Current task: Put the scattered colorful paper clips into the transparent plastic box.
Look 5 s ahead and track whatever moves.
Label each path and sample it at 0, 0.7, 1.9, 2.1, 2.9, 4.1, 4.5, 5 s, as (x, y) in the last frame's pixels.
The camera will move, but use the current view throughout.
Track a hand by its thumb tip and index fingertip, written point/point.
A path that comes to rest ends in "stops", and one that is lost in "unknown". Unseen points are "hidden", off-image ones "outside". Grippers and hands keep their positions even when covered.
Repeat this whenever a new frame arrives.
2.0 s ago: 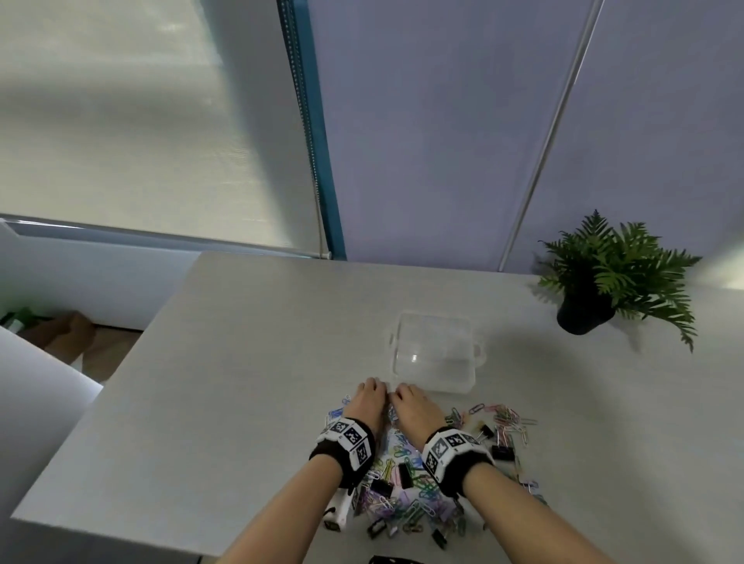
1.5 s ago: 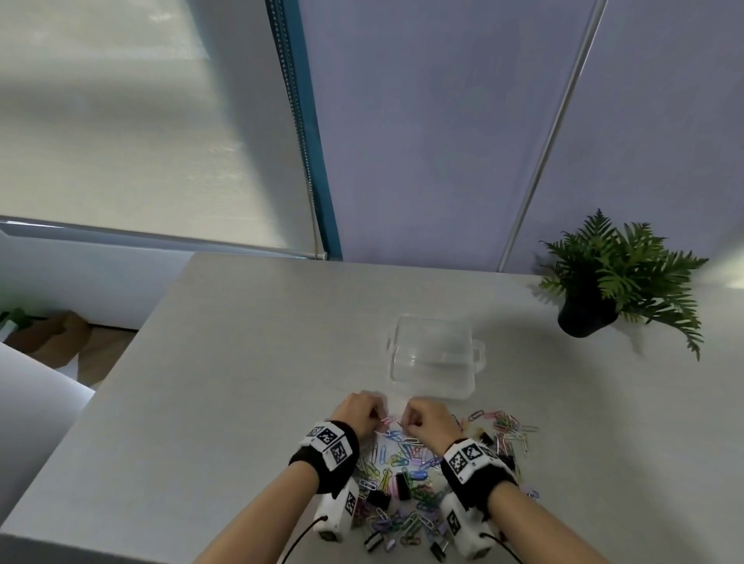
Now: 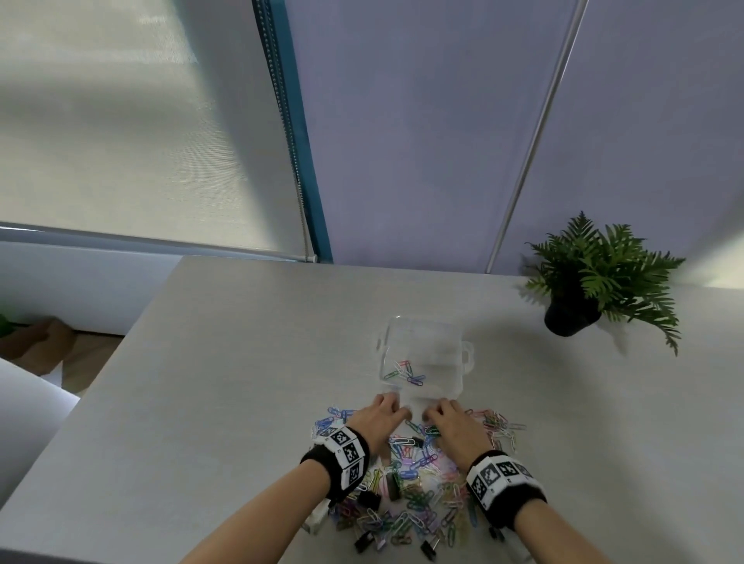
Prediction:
left hand: (378, 448)/(404, 413) (378, 432)/(377, 424) (315, 432)/(320, 434) (323, 465)/(330, 443) (331, 438)/(331, 435) (394, 360)/(394, 359) (381, 363)/(385, 354) (325, 428)/(326, 398)
right hand: (433, 435)/(426, 412) (432, 438)/(437, 433) (349, 445)/(321, 421) (369, 447)/(348, 425) (358, 448)/(357, 418) (425, 370)/(429, 367) (433, 372)/(419, 368) (365, 410)/(336, 388)

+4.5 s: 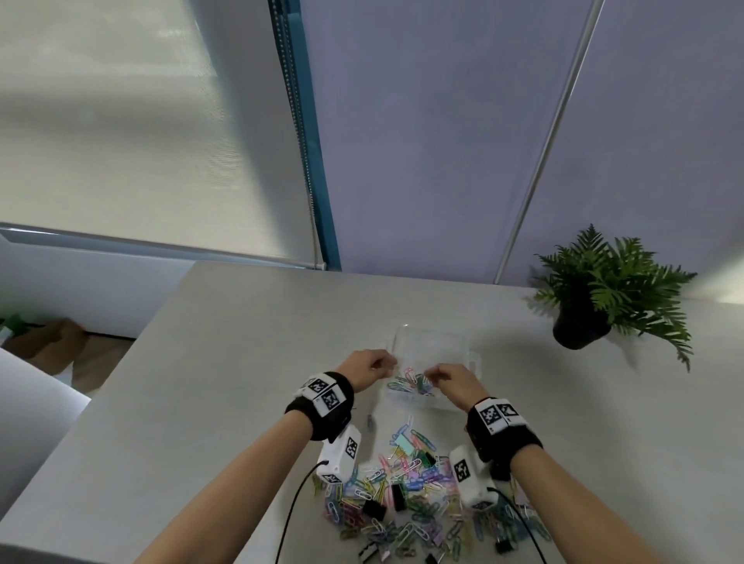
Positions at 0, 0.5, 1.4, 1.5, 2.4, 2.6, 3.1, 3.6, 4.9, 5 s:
bunch of colorful paper clips: hidden (337, 425) (348, 435) (349, 437) (398, 371) hidden hidden hidden hidden hidden
bunch of colorful paper clips: hidden hidden hidden hidden hidden hidden hidden (323, 459) (408, 372) (409, 375)
left hand: (388, 371)/(392, 362) (330, 435)/(332, 405) (342, 433)/(343, 426) (339, 437)/(343, 432) (380, 368)/(394, 361) (341, 396)/(357, 385) (333, 481)/(332, 439) (320, 464)/(329, 461) (407, 369)/(407, 365) (404, 375)/(406, 368)
right hand: (439, 382)/(425, 377) (371, 418)/(343, 395) (377, 458)/(365, 453) (371, 460)/(364, 452) (453, 383)/(443, 379) (428, 390)/(412, 385) (356, 487)/(346, 448) (365, 458)/(368, 454) (443, 424)/(445, 415) (450, 406)/(453, 398)

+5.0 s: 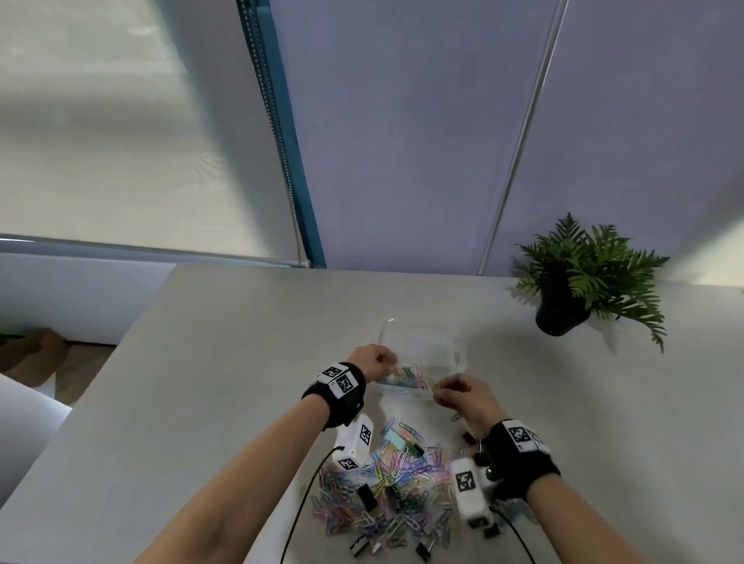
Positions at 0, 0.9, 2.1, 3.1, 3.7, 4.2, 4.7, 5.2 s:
bunch of colorful paper clips: hidden hidden hidden (322, 484) (333, 475) (366, 377) hidden hidden
left hand: (390, 369)/(392, 362) (330, 481)/(327, 453) (386, 359)/(389, 355) (324, 521)/(319, 460) (327, 475)/(325, 467) (359, 384)/(360, 384) (363, 392)/(370, 369) (335, 524)/(339, 457)
right hand: (436, 398)/(439, 390) (351, 471)/(348, 447) (434, 359)/(435, 355) (351, 476)/(340, 443) (373, 455)/(370, 454) (412, 393)/(414, 389) (425, 386)/(418, 377) (347, 524)/(346, 473)

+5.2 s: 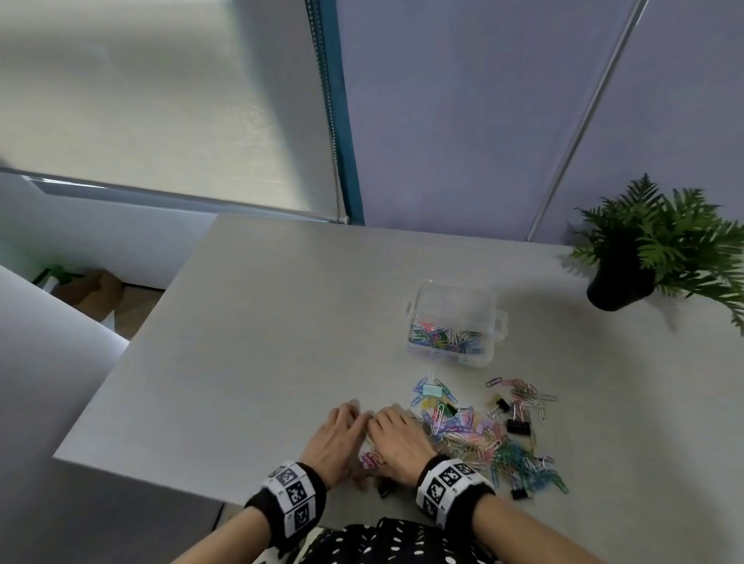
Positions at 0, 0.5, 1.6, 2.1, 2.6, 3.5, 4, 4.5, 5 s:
bunch of colorful paper clips: (371, 461) (388, 433) (474, 326) hidden hidden hidden hidden hidden hidden
left hand: (365, 468)/(372, 409) (363, 433)/(369, 431) (399, 333)/(406, 325) (341, 472)/(349, 416) (363, 434)/(367, 434) (414, 340)/(414, 334) (397, 327)/(412, 313) (410, 420)/(406, 389) (411, 411)/(410, 403)
right hand: (376, 469)/(377, 424) (384, 434)/(390, 426) (474, 332)/(476, 329) (412, 401)/(398, 391) (420, 482)/(410, 469) (456, 364)/(454, 357) (464, 344)/(457, 334) (426, 403)/(411, 374) (434, 407)/(434, 407)

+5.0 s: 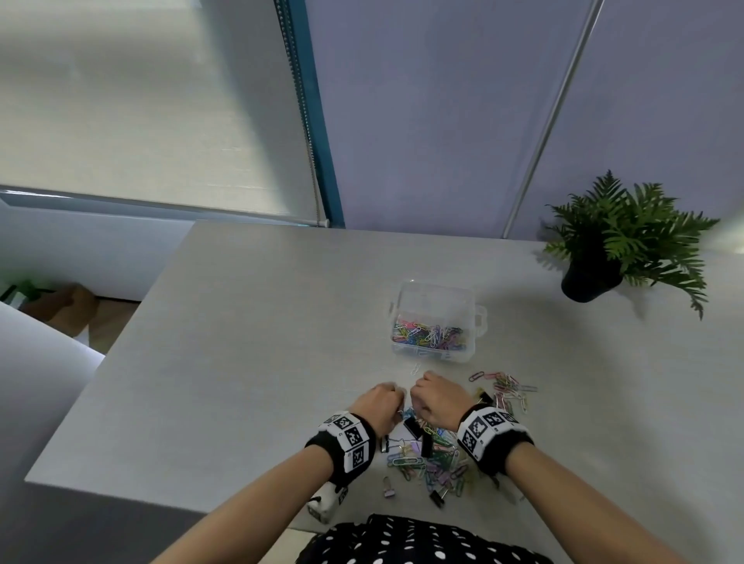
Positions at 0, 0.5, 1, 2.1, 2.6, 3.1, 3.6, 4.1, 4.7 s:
bunch of colorful paper clips: hidden hidden hidden (425, 386) (447, 322) hidden hidden hidden hidden
bunch of colorful paper clips: hidden hidden hidden hidden hidden (419, 407) (411, 364) (409, 327) hidden
left hand: (397, 409)/(396, 402) (411, 336)/(408, 335) (389, 336)/(403, 334) (394, 401)/(388, 395) (425, 409)/(432, 391) (409, 400)/(410, 396) (399, 359)/(409, 359) (397, 322)/(410, 323) (424, 413)/(435, 398)
right hand: (419, 404)/(419, 405) (443, 346)/(447, 343) (439, 360)/(431, 356) (432, 390)/(430, 386) (449, 324)/(447, 318) (451, 379)/(441, 371) (456, 383)/(450, 385) (460, 389)/(453, 387) (463, 414)/(447, 395)

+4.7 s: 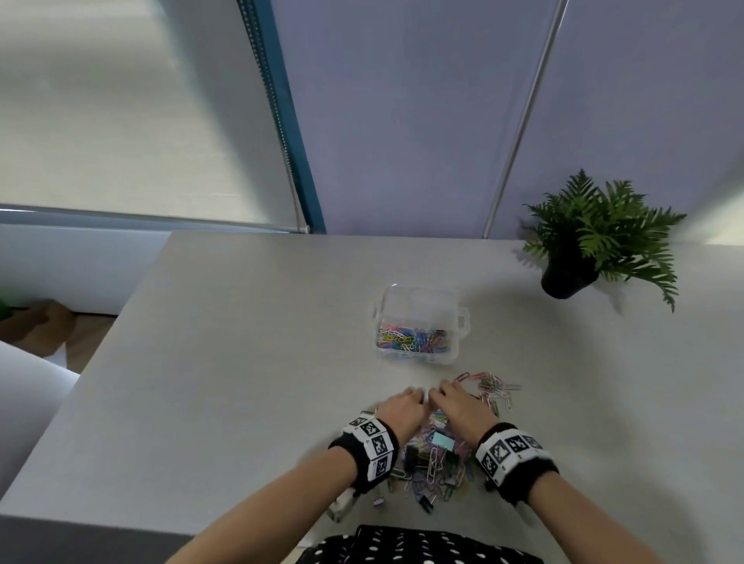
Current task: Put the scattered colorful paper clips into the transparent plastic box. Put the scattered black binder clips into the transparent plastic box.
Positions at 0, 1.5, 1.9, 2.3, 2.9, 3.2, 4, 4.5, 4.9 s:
black binder clip: (371, 440) (371, 440) (371, 440) (371, 440) (371, 440) (353, 434) (338, 392) stops
bunch of colorful paper clips: hidden hidden (414, 427) (414, 421) (435, 331) (422, 336) hidden hidden hidden
left hand: (411, 418)/(421, 402) (407, 415)/(408, 411) (397, 361)/(401, 360) (397, 313)/(402, 317) (351, 373)/(362, 370) (353, 428)/(366, 405) (357, 438)/(365, 403) (362, 415)/(369, 407) (361, 417)/(365, 406)
right hand: (449, 417)/(433, 398) (421, 412)/(422, 393) (424, 428)/(417, 417) (418, 423)/(417, 417) (450, 319)/(438, 321) (422, 338)/(420, 327) (401, 427)/(377, 400) (382, 416)/(376, 411) (387, 419)/(382, 414)

